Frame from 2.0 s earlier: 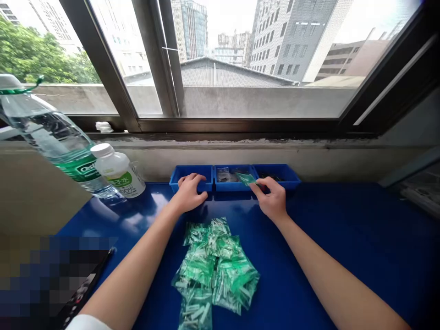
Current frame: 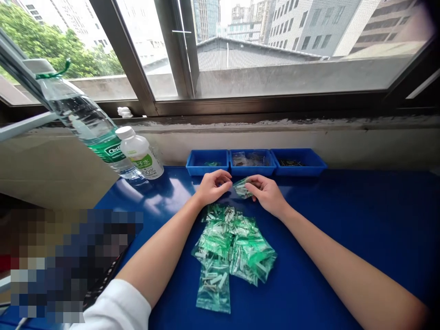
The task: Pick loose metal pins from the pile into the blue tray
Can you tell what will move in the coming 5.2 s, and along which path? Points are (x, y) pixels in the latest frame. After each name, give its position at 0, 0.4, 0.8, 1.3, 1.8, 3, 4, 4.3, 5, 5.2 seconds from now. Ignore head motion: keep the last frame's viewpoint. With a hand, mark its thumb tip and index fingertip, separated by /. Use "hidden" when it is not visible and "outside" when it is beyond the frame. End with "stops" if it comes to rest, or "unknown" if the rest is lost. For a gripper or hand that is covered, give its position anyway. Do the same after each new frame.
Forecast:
small green bag of pins: (242, 189) (240, 189) (237, 186) (240, 184) (234, 160) (214, 163) hidden hidden hidden hidden
small green bag of pins: hidden hidden hidden hidden hidden (232, 212) (242, 181) (241, 179) (236, 180) (237, 182)
left hand: (233, 184)/(232, 179) (236, 185)/(235, 186) (234, 183)/(231, 180) (230, 186)/(237, 183) (223, 179)/(230, 163) (211, 169)/(208, 154) (239, 193)/(240, 190) (236, 188)/(238, 180) (233, 187)/(234, 179) (232, 186)/(234, 180)
right hand: (243, 184)/(244, 184) (243, 185)/(243, 184) (241, 188)/(242, 186) (246, 180)/(244, 179) (246, 179)/(245, 176) (228, 224)/(223, 201) (249, 181)/(250, 179) (253, 180)/(246, 175) (247, 184)/(241, 179) (246, 185)/(240, 181)

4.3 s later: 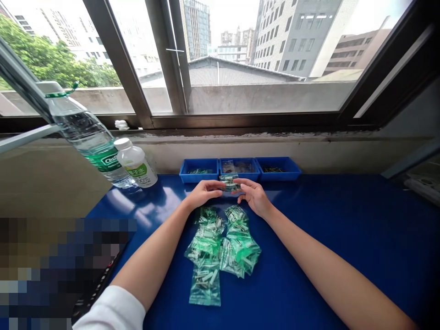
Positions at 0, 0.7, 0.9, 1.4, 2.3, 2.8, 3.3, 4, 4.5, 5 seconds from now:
small green bag of pins: (230, 184) (225, 186) (226, 187) (225, 183) (203, 168) hidden hidden hidden hidden hidden
pile of green pin bags: (221, 248) (221, 248) (221, 248) (221, 248) (221, 248) (224, 238) (240, 206) (243, 207) (239, 211) (239, 211)
small green bag of pins: hidden hidden hidden hidden hidden hidden hidden hidden (229, 192) (222, 183)
left hand: (225, 193)/(227, 186) (222, 191)/(224, 185) (222, 191)/(224, 185) (220, 189)/(223, 183) (206, 180)/(202, 161) (195, 175)/(193, 164) (199, 177)/(203, 171) (215, 194)/(217, 188) (212, 189)/(211, 191) (220, 180)/(215, 174)
right hand: (239, 185)/(233, 181) (234, 188)/(230, 185) (234, 190)/(229, 186) (236, 189)/(232, 184) (226, 219)/(222, 203) outside/(173, 272) (211, 238)/(204, 217) (242, 189)/(240, 186) (243, 186)/(242, 187) (235, 195)/(228, 188)

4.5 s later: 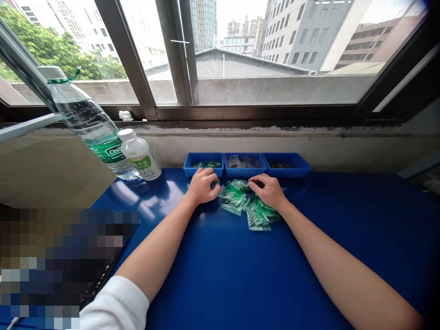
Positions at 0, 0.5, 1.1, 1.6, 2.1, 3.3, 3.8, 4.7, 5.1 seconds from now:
small green bag of pins: (234, 187) (227, 177) (221, 163) (198, 152) hidden hidden hidden hidden hidden
small green bag of pins: hidden hidden hidden hidden (238, 186) (238, 184) (210, 152) hidden hidden
left hand: (217, 183)/(216, 185) (225, 174)/(221, 168) (215, 170)/(219, 165) (207, 171)/(198, 152) (207, 172)/(197, 156) (229, 188)/(237, 184) (213, 173)/(210, 156) (211, 173)/(210, 162) (218, 177)/(221, 170)
right hand: (249, 182)/(247, 182) (240, 191)/(234, 182) (246, 182)/(242, 175) (249, 183)/(248, 179) (247, 181)/(248, 179) (246, 179)/(245, 182) (249, 183)/(251, 183) (241, 188)/(243, 182) (241, 188)/(241, 178)

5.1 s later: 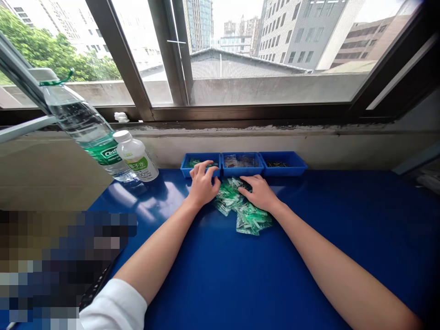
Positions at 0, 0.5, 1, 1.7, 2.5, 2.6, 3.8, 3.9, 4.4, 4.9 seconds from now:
small green bag of pins: (244, 187) (242, 181) (242, 180) (230, 164) (202, 155) (201, 155) hidden hidden hidden hidden
small green bag of pins: hidden hidden hidden hidden hidden hidden (239, 181) (239, 181) (210, 151) (203, 155)
left hand: (215, 177)/(218, 170) (220, 183)/(227, 177) (226, 195)/(239, 179) (225, 186)/(228, 166) (210, 173)/(202, 155) (210, 173)/(202, 156) (231, 191)/(243, 185) (229, 190)/(242, 185) (216, 176)/(211, 155) (213, 174)/(203, 154)
right hand: (239, 188)/(239, 178) (241, 183)/(242, 180) (241, 181)/(244, 180) (243, 183)/(242, 180) (253, 186)/(251, 187) (254, 185)/(254, 189) (244, 179)/(246, 177) (244, 179)/(246, 176) (233, 196)/(232, 185) (235, 197)/(230, 184)

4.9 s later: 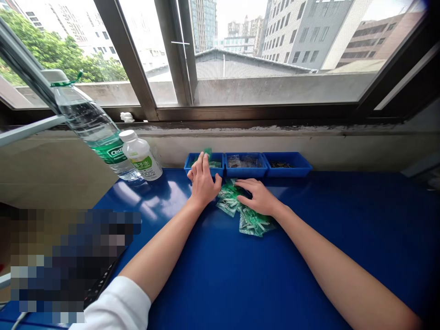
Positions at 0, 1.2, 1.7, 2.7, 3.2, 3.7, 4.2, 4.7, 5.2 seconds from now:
small green bag of pins: hidden (241, 191) (243, 183) (209, 151) (210, 163) hidden hidden hidden hidden
small green bag of pins: hidden hidden hidden hidden hidden hidden (244, 195) (254, 204) (256, 193)
left hand: (216, 174)/(207, 153) (217, 178)/(215, 165) (229, 184)/(231, 177) (224, 177)/(213, 156) (214, 171)/(205, 156) (215, 173)/(206, 157) (215, 175)/(213, 166) (217, 176)/(213, 160) (251, 211)/(257, 196)
right hand: (238, 197)/(233, 184) (238, 194)/(236, 185) (245, 182)/(242, 181) (242, 188)/(239, 177) (241, 189)/(239, 181) (241, 188)/(238, 183) (239, 190)/(240, 195) (245, 181)/(261, 196) (264, 167)/(266, 185)

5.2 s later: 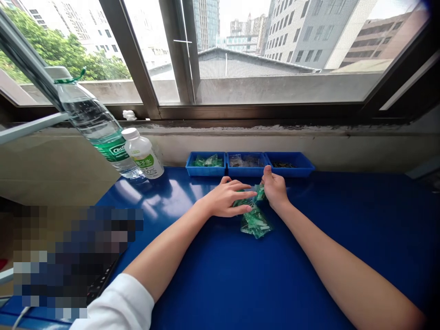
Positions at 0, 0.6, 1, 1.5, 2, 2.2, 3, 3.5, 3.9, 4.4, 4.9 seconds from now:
small green bag of pins: (258, 192) (252, 183) (228, 171) (195, 145) (199, 159) (199, 159) (199, 159) hidden hidden hidden hidden
small green bag of pins: hidden hidden hidden hidden hidden (229, 189) (234, 190) (239, 185) (223, 153) (203, 144) (214, 160)
left hand: (253, 210)/(259, 196) (245, 197)/(253, 186) (226, 177)/(231, 171) (215, 170)/(199, 152) (214, 173)/(206, 163) (215, 174)/(205, 162) (226, 177)/(224, 168) (234, 191)/(238, 188) (221, 176)/(220, 157) (214, 172)/(205, 154) (215, 176)/(212, 165)
right hand: (266, 167)/(268, 184) (266, 168)/(257, 177) (237, 191)/(236, 183) (236, 196)/(233, 187) (235, 197)/(233, 187) (235, 200)/(232, 186) (239, 190)/(236, 190) (243, 185)/(240, 186) (241, 186)/(242, 173) (238, 191)/(237, 180) (238, 191)/(236, 182)

